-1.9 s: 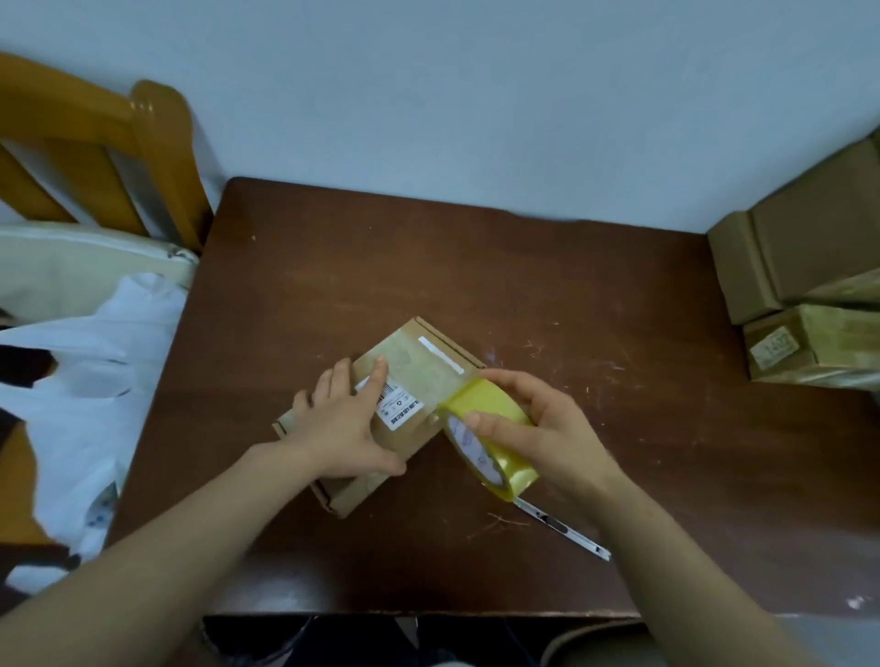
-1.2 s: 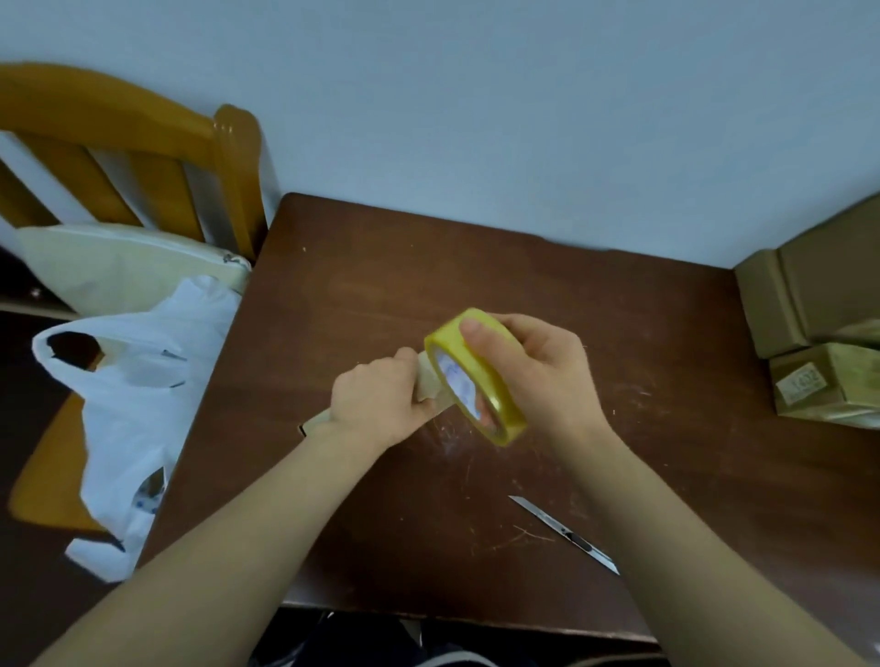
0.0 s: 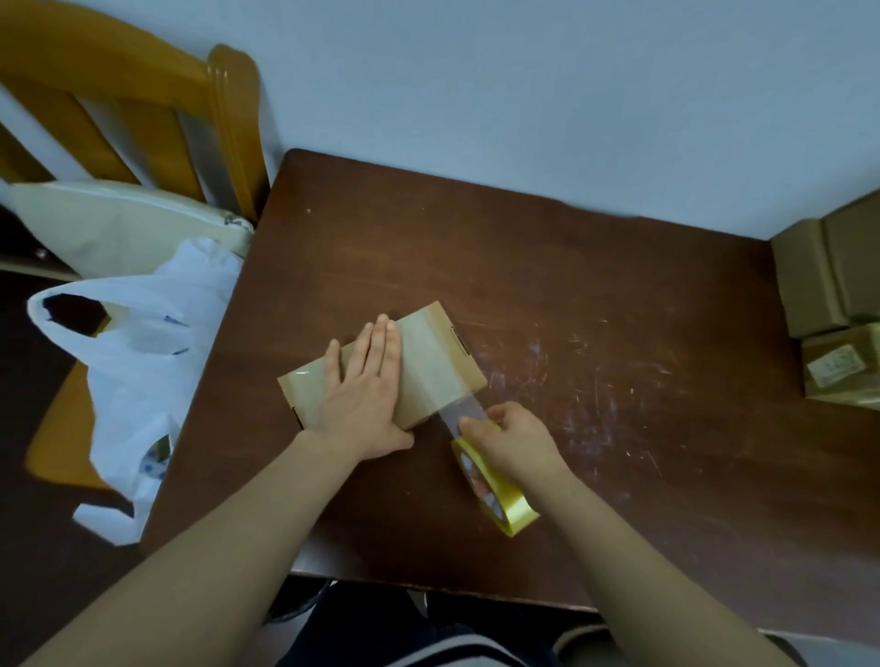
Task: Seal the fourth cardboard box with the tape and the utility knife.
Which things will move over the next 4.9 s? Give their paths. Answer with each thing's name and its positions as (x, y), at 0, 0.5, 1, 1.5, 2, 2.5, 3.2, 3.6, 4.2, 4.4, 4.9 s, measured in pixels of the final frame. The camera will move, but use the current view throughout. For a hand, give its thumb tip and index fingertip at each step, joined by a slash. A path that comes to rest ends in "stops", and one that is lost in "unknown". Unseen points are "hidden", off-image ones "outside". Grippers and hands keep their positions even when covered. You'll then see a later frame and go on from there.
flat cardboard box with barcode label: (385, 382) (376, 385) (384, 386) (386, 392) (382, 399) (391, 411) (369, 373) stops
yellowish roll of clear packing tape: (494, 484) (489, 475) (482, 465) (497, 470) (447, 367) (497, 483) (444, 372) (466, 525) (463, 519) (460, 520) (464, 508)
left hand: (415, 436)/(387, 319) (461, 328)/(425, 281) (458, 360)/(446, 293) (413, 451)/(384, 331) (444, 415)/(417, 352) (436, 400)/(413, 370) (424, 408)/(372, 322) (418, 414)/(372, 326) (458, 329)/(419, 280) (461, 348)/(418, 300) (399, 378)/(405, 388)
right hand: (461, 421)/(482, 418) (437, 423)/(455, 416) (448, 407)/(474, 394) (482, 450)/(488, 465) (429, 301)/(431, 358) (478, 430)/(476, 466) (431, 335)/(428, 370) (442, 456)/(448, 510) (434, 452)/(443, 498) (436, 464)/(442, 498) (458, 478)/(466, 495)

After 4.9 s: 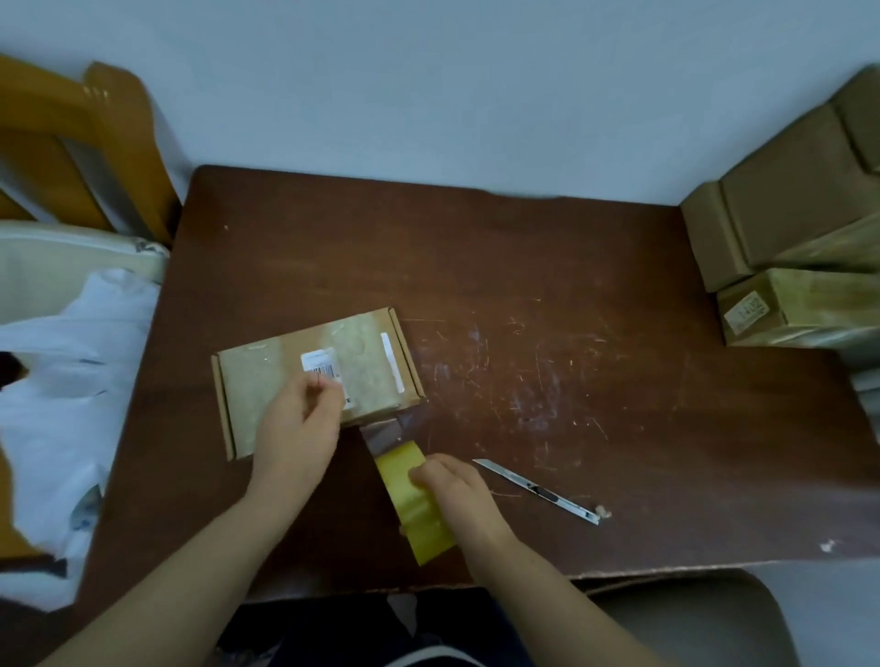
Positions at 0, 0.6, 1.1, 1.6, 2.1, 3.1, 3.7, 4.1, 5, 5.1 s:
yellowish roll of clear packing tape: (415, 501) (418, 495) (412, 499) (416, 515) (422, 518) (410, 522) (415, 532) (401, 591) (374, 556) (367, 554)
slim silver utility knife: (539, 491) (526, 480) (541, 437) (398, 395) (420, 386) (488, 393) (515, 393) stops
left hand: (335, 383)/(342, 392) (395, 453)/(400, 455) (404, 435)/(407, 447) (400, 453)/(408, 462) (400, 452)/(410, 462) (391, 459)/(396, 466) (397, 464)/(403, 471) (392, 510)/(397, 514) (354, 476)/(360, 479) (350, 472)/(356, 473)
right hand: (407, 472)/(415, 488) (519, 472)/(522, 445) (546, 474)/(534, 469) (386, 405)/(364, 375) (397, 390)/(381, 374) (489, 396)/(480, 395) (370, 426)/(344, 379) (367, 435)/(341, 382) (415, 413)/(347, 386) (421, 419)/(350, 386)

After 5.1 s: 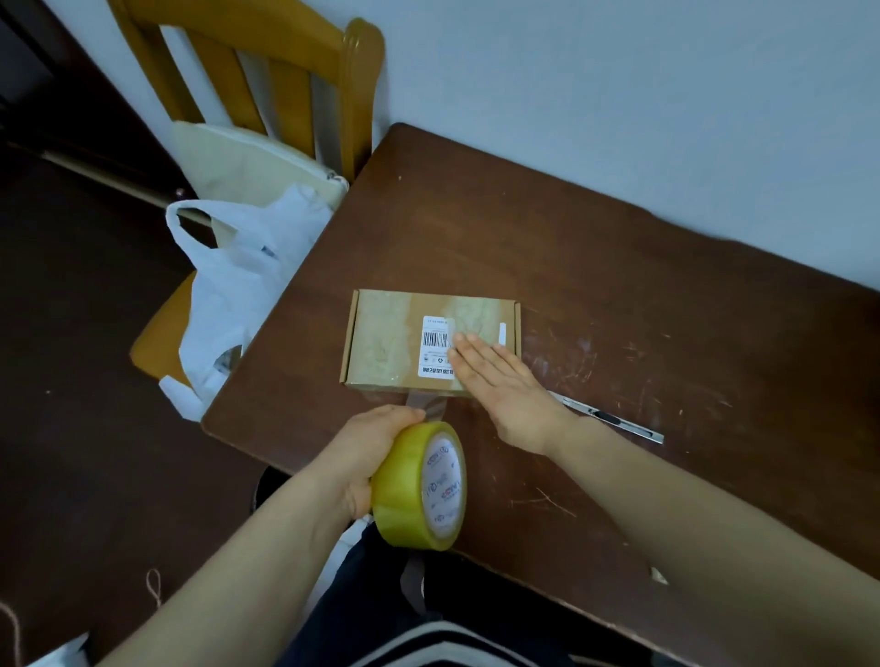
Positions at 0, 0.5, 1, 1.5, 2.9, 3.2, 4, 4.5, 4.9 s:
flat cardboard box with barcode label: (432, 341) (445, 330) (444, 328) (444, 328) (444, 328) (444, 328) (456, 341) stops
yellowish roll of clear packing tape: (419, 485) (385, 438) (405, 391) (420, 430) (434, 451) (435, 450) (438, 455) (436, 443) (432, 442)
left hand: (431, 409)/(434, 414) (380, 363)/(383, 372) (395, 337)/(390, 336) (388, 271)/(380, 275) (386, 287)/(375, 307) (387, 290)/(343, 266) (425, 311)/(413, 313) (456, 350)/(443, 290) (444, 334)/(422, 284)
right hand: (504, 399)/(454, 340) (481, 361)/(463, 337) (378, 408)/(408, 421) (408, 395)/(419, 443) (416, 398)/(426, 439) (417, 397)/(426, 438) (428, 399)/(438, 445) (416, 419)/(426, 436) (411, 409)/(422, 428)

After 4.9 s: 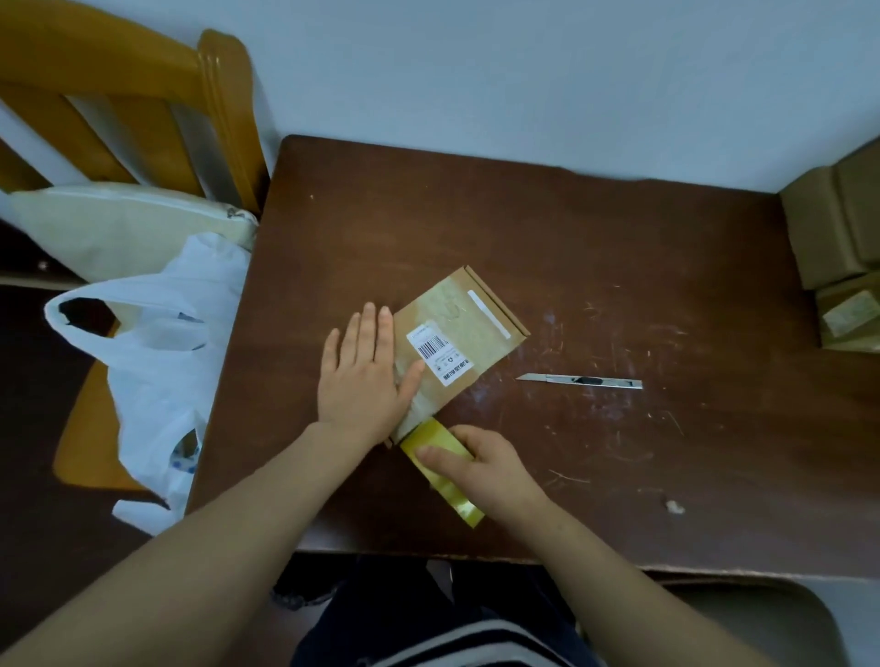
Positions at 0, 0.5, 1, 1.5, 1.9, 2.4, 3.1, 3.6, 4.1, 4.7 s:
flat cardboard box with barcode label: (433, 355) (433, 355) (415, 337) (357, 314) (390, 343) (385, 334) (391, 323) (391, 323) (391, 323) (438, 349)
yellowish roll of clear packing tape: (445, 473) (454, 476) (369, 392) (356, 393) (399, 428) (380, 393) (431, 477) (415, 461) (417, 457) (400, 411)
left hand: (419, 357)/(377, 310) (401, 484)/(344, 353) (360, 391)/(369, 383) (340, 369)/(302, 330) (341, 363)/(318, 336) (381, 425)/(282, 313) (354, 334)/(291, 274) (402, 321)/(354, 281) (368, 438)/(315, 312) (371, 390)/(371, 372)
right hand: (413, 448)/(430, 462) (438, 452)/(446, 489) (355, 391)/(357, 403) (322, 345)/(341, 393) (382, 412)/(372, 425) (351, 346)/(361, 388) (383, 421)/(406, 444) (391, 452)/(399, 458) (407, 477)/(409, 469) (403, 400)/(385, 404)

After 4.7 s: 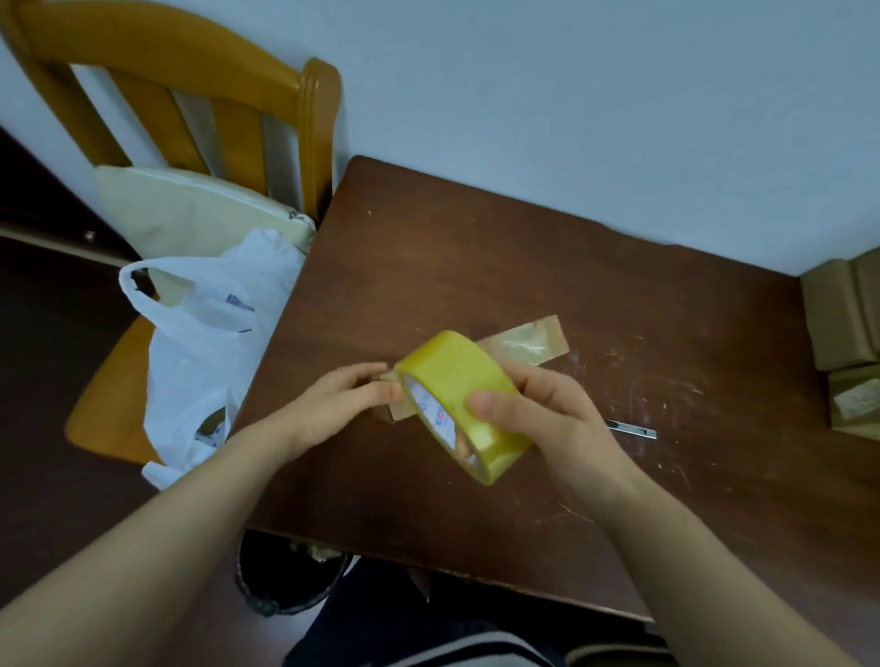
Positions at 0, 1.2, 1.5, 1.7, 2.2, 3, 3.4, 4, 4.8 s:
flat cardboard box with barcode label: (474, 366) (432, 350) (439, 346) (438, 342) (437, 349) (436, 349) (436, 349) (463, 353) (451, 353)
yellowish roll of clear packing tape: (463, 406) (416, 394) (405, 373) (411, 394) (474, 480) (440, 474) (443, 476) (482, 419) (457, 424)
left hand: (409, 393)/(405, 378) (369, 357)/(363, 339) (389, 433)/(348, 301) (388, 425)/(340, 291) (379, 428)/(357, 293) (448, 343)/(408, 287) (430, 372)/(400, 283) (412, 389)/(397, 339) (407, 363)/(405, 342)
right hand: (468, 396)/(449, 397) (404, 358)/(411, 395) (388, 316)/(398, 362) (393, 359)/(395, 399) (432, 424)/(451, 439) (416, 435)/(411, 459) (422, 448)/(422, 461) (467, 396)/(454, 404) (431, 376)/(423, 397)

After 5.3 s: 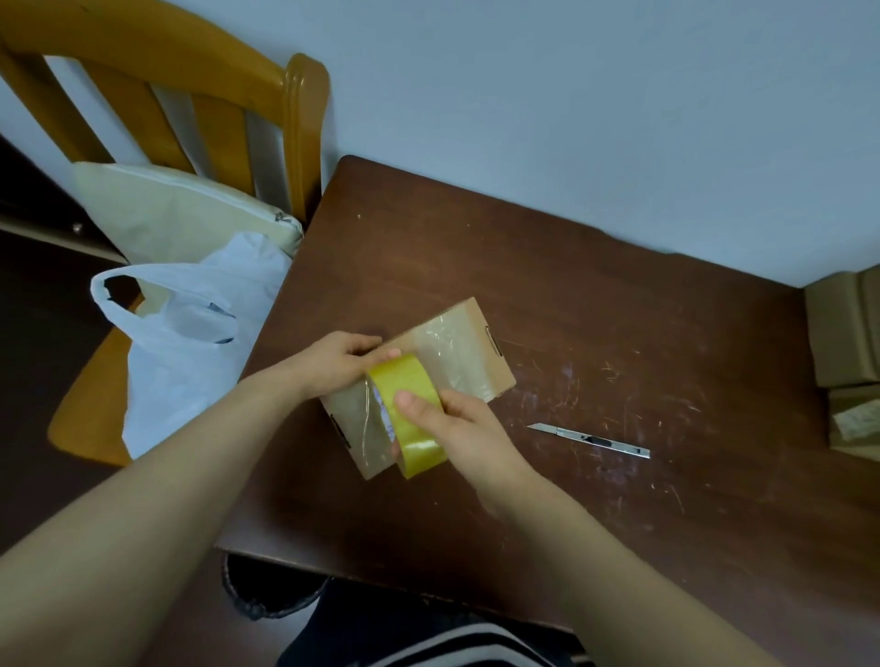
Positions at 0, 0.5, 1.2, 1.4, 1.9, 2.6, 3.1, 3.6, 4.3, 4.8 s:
flat cardboard box with barcode label: (418, 385) (427, 382) (471, 397) (454, 421) (446, 406) (453, 415) (453, 415) (453, 415) (456, 405) (458, 399)
yellowish roll of clear packing tape: (408, 415) (384, 403) (400, 453) (388, 480) (387, 468) (372, 486) (361, 493) (359, 492) (343, 519) (347, 509)
slim silver utility knife: (591, 440) (591, 440) (582, 443) (612, 432) (437, 384) (436, 394) (424, 427) (427, 397) (432, 358) (430, 355)
left hand: (404, 351)/(396, 352) (337, 317)/(363, 383) (441, 469)/(429, 405) (455, 457)/(419, 419) (404, 402)/(410, 401) (396, 411)/(396, 426) (388, 419)/(388, 434) (388, 419)/(390, 435) (371, 446)/(371, 457) (378, 431)/(376, 447)
right hand: (395, 396)/(390, 419) (384, 392)/(377, 381) (592, 456)/(590, 435) (609, 442)/(597, 422) (447, 405)/(435, 330) (428, 412)/(420, 403) (425, 435)/(436, 431) (479, 464)/(467, 462) (393, 380)/(450, 375) (403, 394)/(449, 361)

